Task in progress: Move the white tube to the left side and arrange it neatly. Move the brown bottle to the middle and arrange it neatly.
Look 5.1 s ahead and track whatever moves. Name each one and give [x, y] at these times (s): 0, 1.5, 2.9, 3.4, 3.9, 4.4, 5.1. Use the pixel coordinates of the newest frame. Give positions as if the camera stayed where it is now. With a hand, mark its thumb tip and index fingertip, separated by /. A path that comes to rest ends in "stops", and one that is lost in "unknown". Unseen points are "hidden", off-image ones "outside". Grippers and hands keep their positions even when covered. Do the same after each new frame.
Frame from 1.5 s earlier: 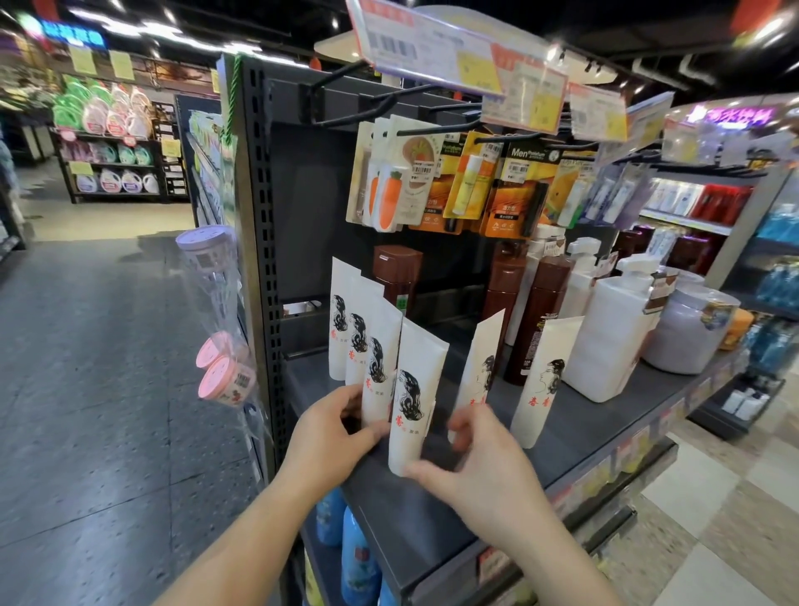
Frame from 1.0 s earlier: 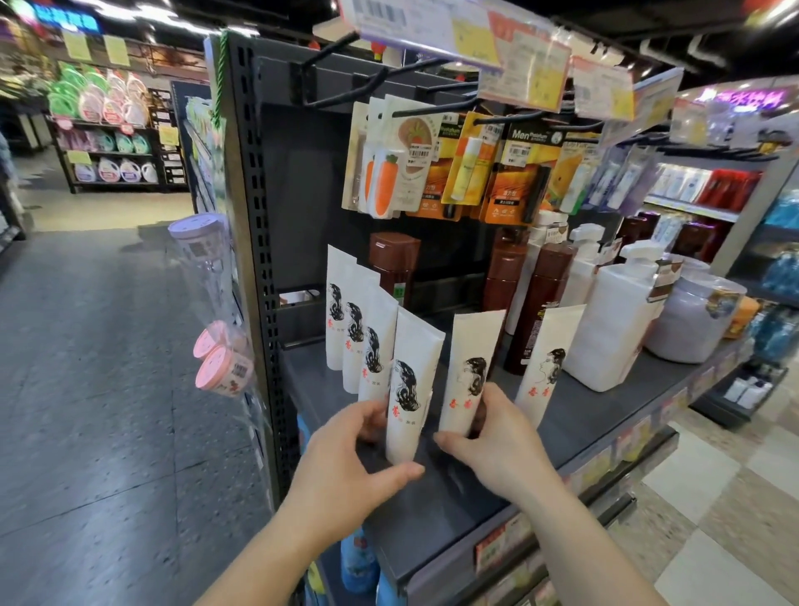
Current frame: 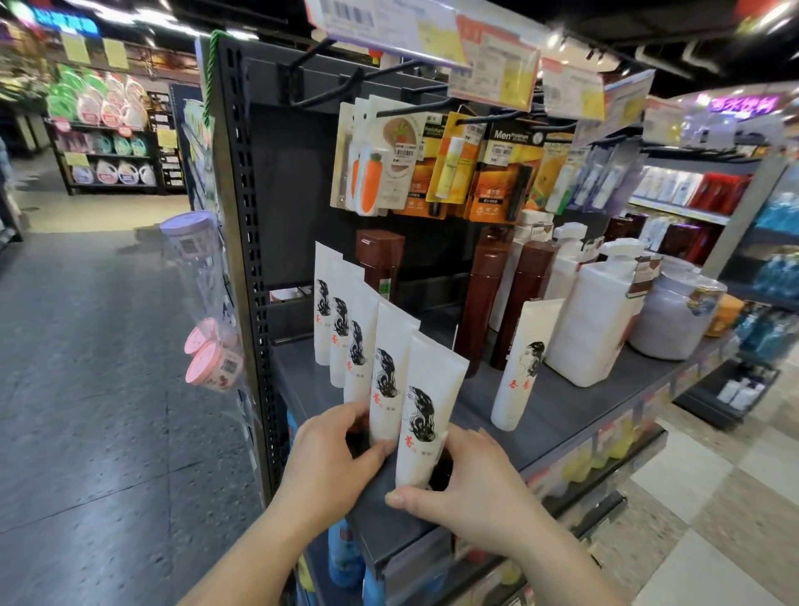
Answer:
white tube with black print: [390, 375] [410, 404] stops
white tube with black print: [427, 412] [432, 390] [450, 401] stops
white tube with black print: [526, 364] [485, 372] [496, 383] stops
brown bottle with green label: [378, 262] [378, 262] [378, 262] [378, 262] [438, 289] [562, 325] [585, 337]
left hand: [393, 445]/[397, 417] [472, 443]/[438, 427] [439, 250]/[427, 219] [415, 262]/[407, 223] [452, 263]/[448, 222] [580, 271]/[564, 247] [604, 290]/[581, 259]
right hand: [389, 490]/[402, 444] [474, 440]/[476, 400] [467, 250]/[463, 232] [466, 267]/[459, 223] [497, 273]/[482, 220] [568, 307]/[551, 234] [564, 355]/[549, 294]

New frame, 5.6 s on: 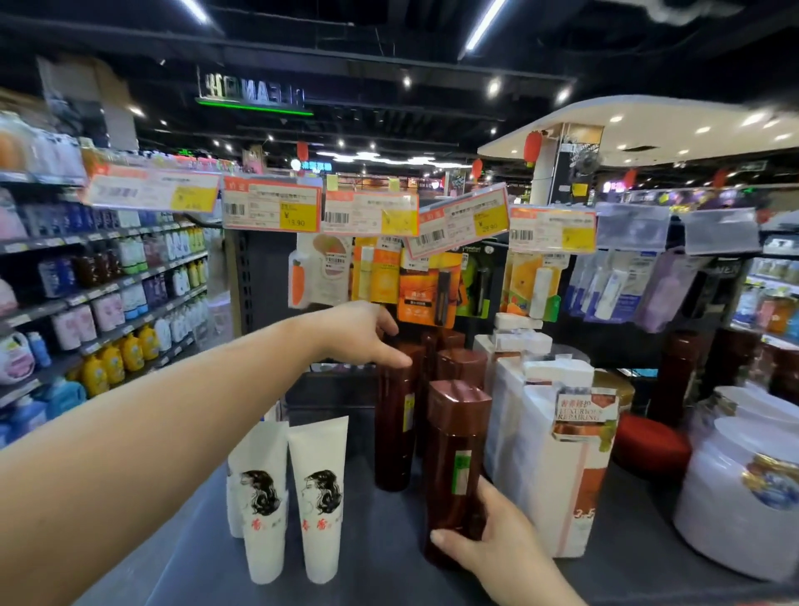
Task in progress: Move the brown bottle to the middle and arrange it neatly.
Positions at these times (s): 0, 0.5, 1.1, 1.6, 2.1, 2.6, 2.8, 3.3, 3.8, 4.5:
brown bottle with green label: [453, 470] [460, 466] [442, 464] [414, 457] [414, 461] [392, 458] [405, 474] [413, 489] [410, 488] [474, 473]
brown bottle with yellow label: [396, 419] [381, 420] [380, 420] [379, 419] [377, 444] stops
brown bottle with yellow label: [462, 366] [462, 366] [462, 366] [462, 366] [462, 366] [454, 416] [452, 414] [450, 416] [450, 403] [386, 451]
left hand: [412, 361]/[398, 330] [385, 374]/[420, 342] [416, 358]/[384, 336] [423, 358]/[384, 349] [439, 412]/[451, 367] [407, 404]/[421, 367] [424, 422]/[440, 381] [436, 438]/[446, 391] [448, 353]/[443, 345] [409, 398]/[413, 367]
right hand: [428, 537]/[444, 475] [430, 529]/[445, 484] [419, 528]/[425, 478] [395, 515]/[403, 469] [449, 452]/[487, 408] [431, 483]/[459, 426] [427, 485]/[461, 424] [410, 488]/[420, 464] [427, 507]/[440, 481] [444, 522]/[467, 472]

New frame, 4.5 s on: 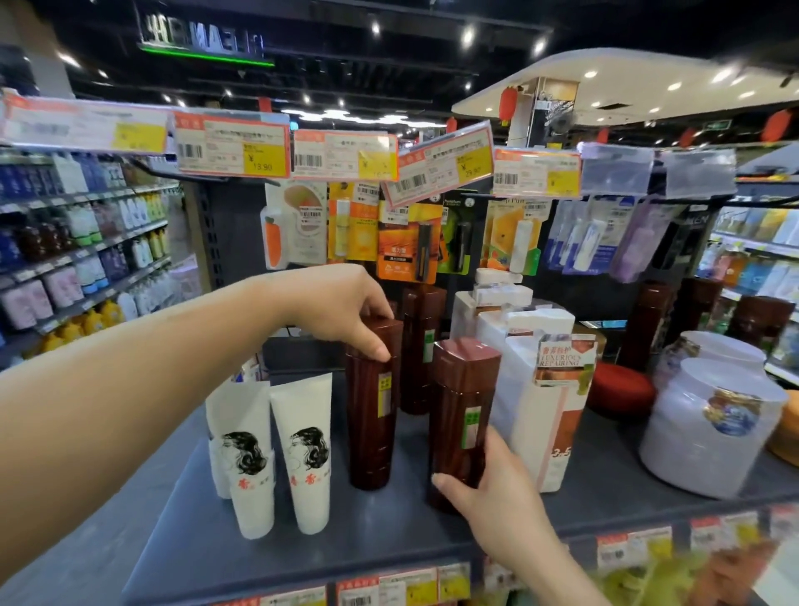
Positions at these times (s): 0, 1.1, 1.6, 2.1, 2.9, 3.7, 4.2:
brown bottle with green label: [459, 422] [437, 371] [436, 369] [438, 367] [453, 369] stops
brown bottle with yellow label: [372, 406] [374, 401] [374, 403] [374, 402] [361, 365] stops
left hand: [393, 353]/[396, 323] [398, 356]/[393, 313] [397, 357]/[394, 317] [391, 367]/[395, 307] [527, 438]/[519, 368] outside outside/[774, 311]
right hand: [431, 470]/[452, 422] [420, 425]/[441, 391] [419, 425]/[439, 391] [419, 425]/[441, 391] [463, 473]/[472, 436] outside outside

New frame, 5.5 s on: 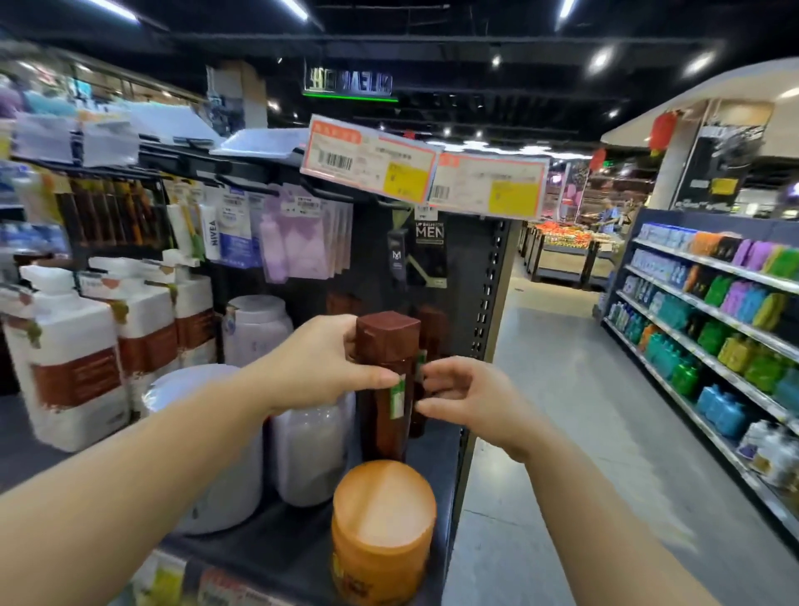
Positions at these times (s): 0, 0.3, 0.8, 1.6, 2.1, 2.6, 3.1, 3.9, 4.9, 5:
brown bottle with green label: [386, 387] [384, 388] [389, 385] [167, 325] outside outside outside outside outside outside
brown bottle with green label: [428, 350] [428, 350] [430, 360] [290, 292] outside outside outside [6, 328] [9, 278] [9, 278]
left hand: [393, 381]/[398, 350] [395, 382]/[395, 349] [400, 378]/[401, 343] [133, 284]/[147, 257] outside outside outside outside outside outside
right hand: [412, 407]/[417, 372] [415, 393]/[444, 359] [411, 386]/[423, 363] [262, 334]/[281, 295] outside outside outside/[32, 338] outside/[53, 363] outside outside

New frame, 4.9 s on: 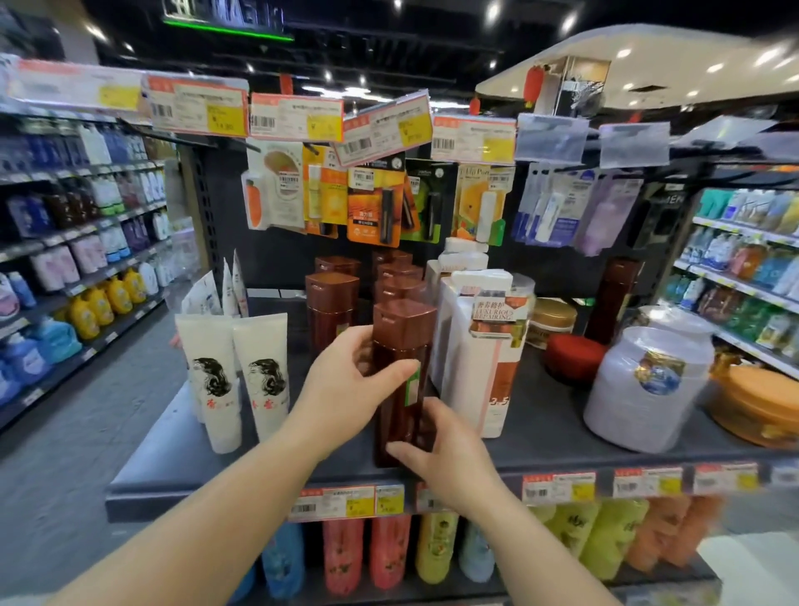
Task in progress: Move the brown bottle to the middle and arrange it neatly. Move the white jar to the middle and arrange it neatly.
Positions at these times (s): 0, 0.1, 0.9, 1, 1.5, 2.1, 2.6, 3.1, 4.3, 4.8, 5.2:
brown bottle with green label: [401, 379] [401, 378] [401, 371] [408, 359] stops
brown bottle with yellow label: [613, 300] [613, 300] [613, 300] [613, 300] [613, 300] [613, 300] [613, 300] [613, 300] outside outside [483, 482]
left hand: [415, 365]/[401, 328] [416, 397]/[393, 346] [401, 422]/[387, 379] [388, 411]/[370, 369] [540, 458]/[503, 416] [766, 368]/[695, 343] [678, 287]/[652, 257] [672, 274]/[636, 252] outside/[770, 252] outside/[652, 499] [518, 568]/[400, 483]
right hand: [386, 440]/[400, 407] [389, 443]/[399, 409] [390, 435]/[400, 397] [397, 435]/[409, 392] [568, 444]/[549, 413] outside/[770, 359] [690, 288]/[681, 266] [634, 278]/[624, 245] outside outside/[788, 385] [475, 445]/[447, 378]

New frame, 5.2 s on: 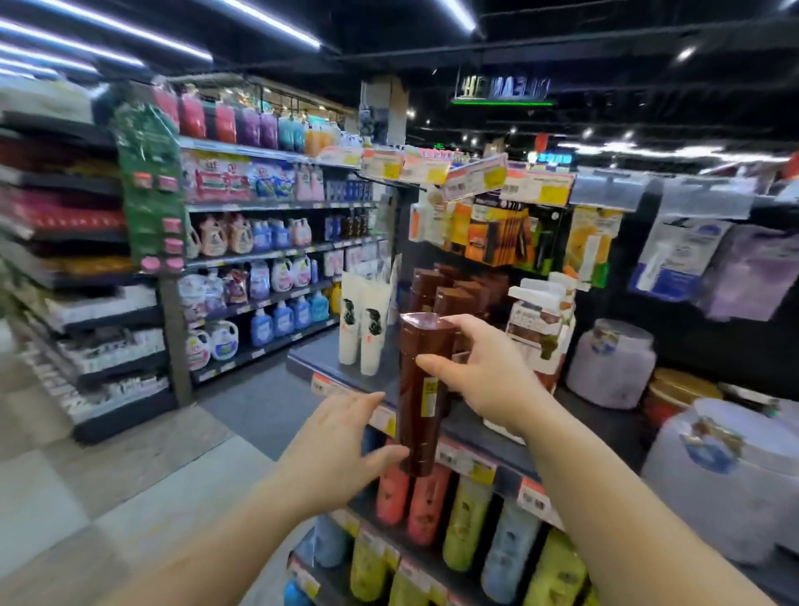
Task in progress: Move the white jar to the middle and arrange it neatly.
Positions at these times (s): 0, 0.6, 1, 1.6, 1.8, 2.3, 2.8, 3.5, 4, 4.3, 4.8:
brown bottle with green label: [453, 304] [453, 304] [453, 304] [453, 304] [435, 342] [437, 346] [439, 348] stops
brown bottle with yellow label: [423, 392] [388, 330] [399, 331] [410, 338] [415, 339] [411, 338] [410, 337] [406, 335] stops
left hand: [416, 445]/[388, 382] [391, 362]/[387, 331] [402, 358]/[401, 330] [408, 374]/[405, 347] [407, 380]/[403, 362] [403, 378]/[400, 359] [401, 378]/[402, 359] [399, 369]/[398, 349] [403, 387]/[400, 368] [540, 494]/[514, 452] [695, 529]/[663, 432]
right hand: [416, 357]/[427, 324] [386, 298]/[402, 263] [407, 288]/[406, 272] [413, 302]/[427, 265] [421, 309]/[447, 275] [417, 310]/[451, 282] [424, 309]/[450, 279] [426, 309]/[455, 278] [448, 336]/[481, 305] [604, 460]/[638, 416] [762, 535]/outside

